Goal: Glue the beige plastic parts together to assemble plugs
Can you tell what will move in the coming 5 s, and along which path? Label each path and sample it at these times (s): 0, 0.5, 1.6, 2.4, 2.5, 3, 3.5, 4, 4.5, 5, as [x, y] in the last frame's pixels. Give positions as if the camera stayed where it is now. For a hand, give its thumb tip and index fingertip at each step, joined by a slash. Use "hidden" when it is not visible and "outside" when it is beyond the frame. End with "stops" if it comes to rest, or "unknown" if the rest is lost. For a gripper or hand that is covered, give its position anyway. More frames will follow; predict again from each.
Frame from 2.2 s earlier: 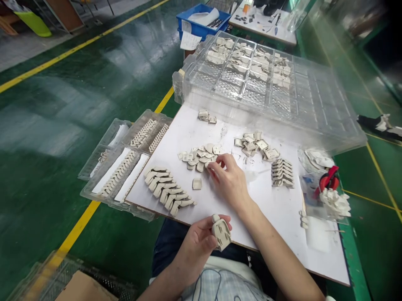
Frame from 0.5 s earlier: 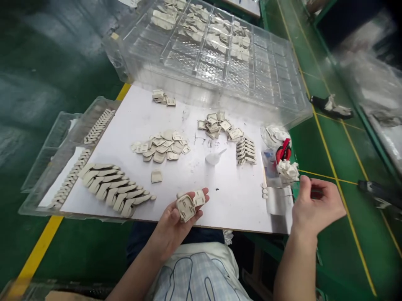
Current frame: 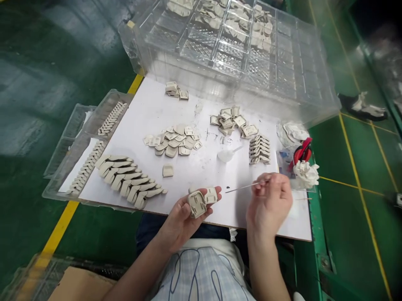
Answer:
beige plastic body with knob: [197, 203] [196, 204] [194, 201] [205, 230] [203, 231] [202, 254] [201, 209] [205, 208] [207, 203] [211, 206]
flat beige plastic cover: [210, 196] [211, 196] [209, 193] [220, 211] [218, 212] [221, 227] [231, 215] [211, 212] stops
thin metal needle tool: [244, 186] [232, 187] [357, 195] hidden hidden hidden hidden hidden hidden hidden
left hand: [190, 201]/[208, 193] [190, 202]/[207, 193] [187, 197]/[199, 189] [195, 234]/[220, 222] [192, 237]/[219, 224] [195, 279]/[220, 252] [199, 217]/[209, 200] [211, 219]/[206, 200] [208, 206]/[207, 200] [206, 207]/[210, 213]
right hand: [275, 172]/[270, 183] [258, 171]/[251, 182] outside/[394, 215] [228, 207]/[217, 211] [228, 207]/[215, 210] [230, 221]/[206, 217] [241, 222]/[220, 207] [208, 221]/[213, 203] [207, 218]/[214, 203] [211, 211]/[211, 210]

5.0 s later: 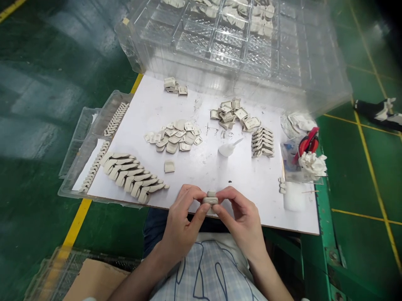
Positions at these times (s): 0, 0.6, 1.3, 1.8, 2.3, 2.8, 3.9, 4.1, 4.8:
left hand: [206, 200]/[210, 205] [208, 201]/[208, 210] [207, 200]/[208, 209] [206, 200]/[209, 208] [206, 198]/[204, 206] [207, 201]/[208, 210] [207, 203]/[210, 211] [209, 206]/[211, 213] [210, 207]/[212, 208]
right hand: [212, 204]/[212, 204] [214, 203]/[214, 209] [213, 202]/[213, 206] [212, 200]/[214, 206] [210, 205]/[210, 209] [212, 209]/[209, 214] [211, 208]/[212, 212] [214, 207]/[215, 213] [214, 208]/[217, 206]

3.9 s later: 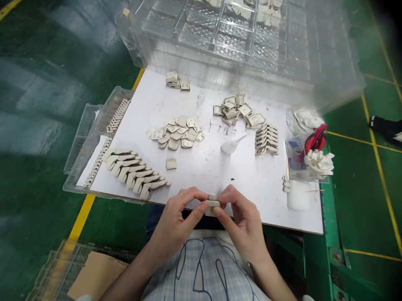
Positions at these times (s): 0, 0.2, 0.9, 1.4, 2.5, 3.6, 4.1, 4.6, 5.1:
beige plastic body with knob: [212, 202] [213, 203] [215, 201] [208, 202] [198, 186] [215, 219] [201, 203] [201, 193] [200, 191]
flat beige plastic cover: [212, 206] [213, 206] [215, 204] [208, 205] [199, 186] [216, 220] [202, 204] hidden hidden
square beige plastic base piece: hidden hidden hidden hidden [251, 119] [226, 185] [214, 188] [216, 182] [215, 180]
small white glue bottle: [229, 147] [229, 147] [229, 147] [229, 147] [229, 147] [229, 147] [229, 147] [272, 155] [264, 174]
left hand: [209, 201]/[212, 208] [210, 203]/[213, 211] [212, 205]/[214, 205] [205, 203]/[205, 200] [202, 191]/[204, 183] [219, 245]/[222, 212] [202, 215]/[211, 204] [193, 188]/[209, 187] [190, 184]/[206, 183]
right hand: [213, 206]/[214, 209] [216, 205]/[217, 210] [216, 205]/[219, 203] [210, 219]/[219, 199] [239, 118]/[239, 109] [226, 181]/[222, 189] [233, 167]/[231, 155] [278, 153]/[271, 155] [261, 161]/[259, 184]

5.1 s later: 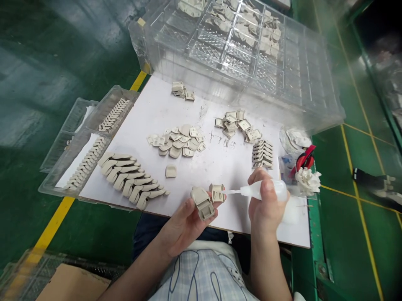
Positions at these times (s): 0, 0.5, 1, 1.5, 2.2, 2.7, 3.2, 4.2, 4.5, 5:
beige plastic body with knob: [202, 203] [202, 203] [202, 203] [202, 203] [201, 203] [207, 203] [208, 203] [210, 203] [215, 209] [221, 231]
thin metal needle tool: hidden hidden hidden hidden hidden [319, 193] [289, 205] [292, 204] [348, 206] hidden
square beige plastic base piece: [217, 193] [217, 193] [217, 193] [217, 193] [216, 191] [222, 195] [222, 196] [223, 195] [228, 198] [236, 213]
small white glue bottle: [265, 191] [259, 191] [259, 191] [263, 192] [234, 171] stops
left hand: [193, 195]/[208, 195] [193, 196]/[208, 195] [194, 196]/[208, 196] [192, 196]/[209, 194] [192, 190]/[204, 191] [197, 190]/[211, 191] [201, 189]/[214, 191] [201, 190]/[213, 191] [200, 196]/[217, 199] [217, 242]/[231, 234]
right hand: [264, 179]/[260, 199] [256, 178]/[255, 199] [257, 178]/[255, 199] [261, 179]/[260, 199] [235, 176]/[241, 166] [325, 192]/[327, 191] [359, 204]/[327, 217] [343, 202]/[318, 215] outside/[379, 226] [264, 202]/[252, 209]

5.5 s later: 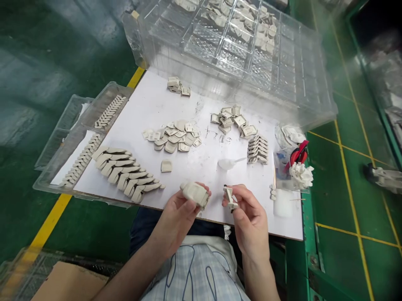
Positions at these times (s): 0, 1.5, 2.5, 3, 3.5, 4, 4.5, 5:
beige plastic body with knob: [195, 195] [213, 187] [214, 200] [214, 200] [216, 200] [215, 209] [173, 204] [157, 195]
square beige plastic base piece: [231, 198] [208, 198] [209, 215] [209, 216] [209, 215] [195, 206] [156, 210] [143, 203]
left hand: [196, 196]/[204, 191] [208, 203]/[205, 180] [203, 206]/[212, 209] [203, 209]/[212, 213] [200, 208]/[206, 216] [198, 211]/[196, 212] [150, 231]/[142, 206] [153, 206]/[117, 180]
right hand: [233, 208]/[230, 190] [210, 200]/[214, 187] [210, 213]/[213, 197] [210, 218]/[214, 202] [217, 211]/[212, 195] [210, 208]/[208, 203] [176, 203]/[170, 201] [164, 195]/[160, 193]

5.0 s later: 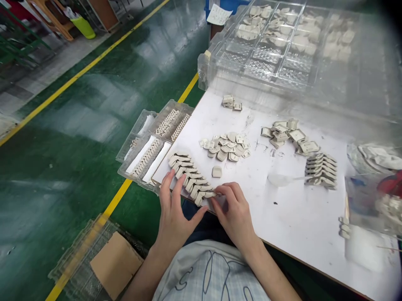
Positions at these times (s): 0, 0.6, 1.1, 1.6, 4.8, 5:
bunch of assembled beige plugs: [188, 175] [188, 175] [188, 175] [188, 175] [179, 168] [182, 165]
left hand: [206, 204]/[187, 175] [183, 166]/[178, 147] [179, 156]/[179, 151] [186, 158]/[182, 153] [184, 174]/[186, 166] [185, 169]/[185, 161]
right hand: [215, 196]/[213, 193] [226, 204]/[221, 195] [227, 204]/[222, 196] [228, 203]/[221, 198] [234, 205]/[233, 205] [235, 206]/[233, 205]

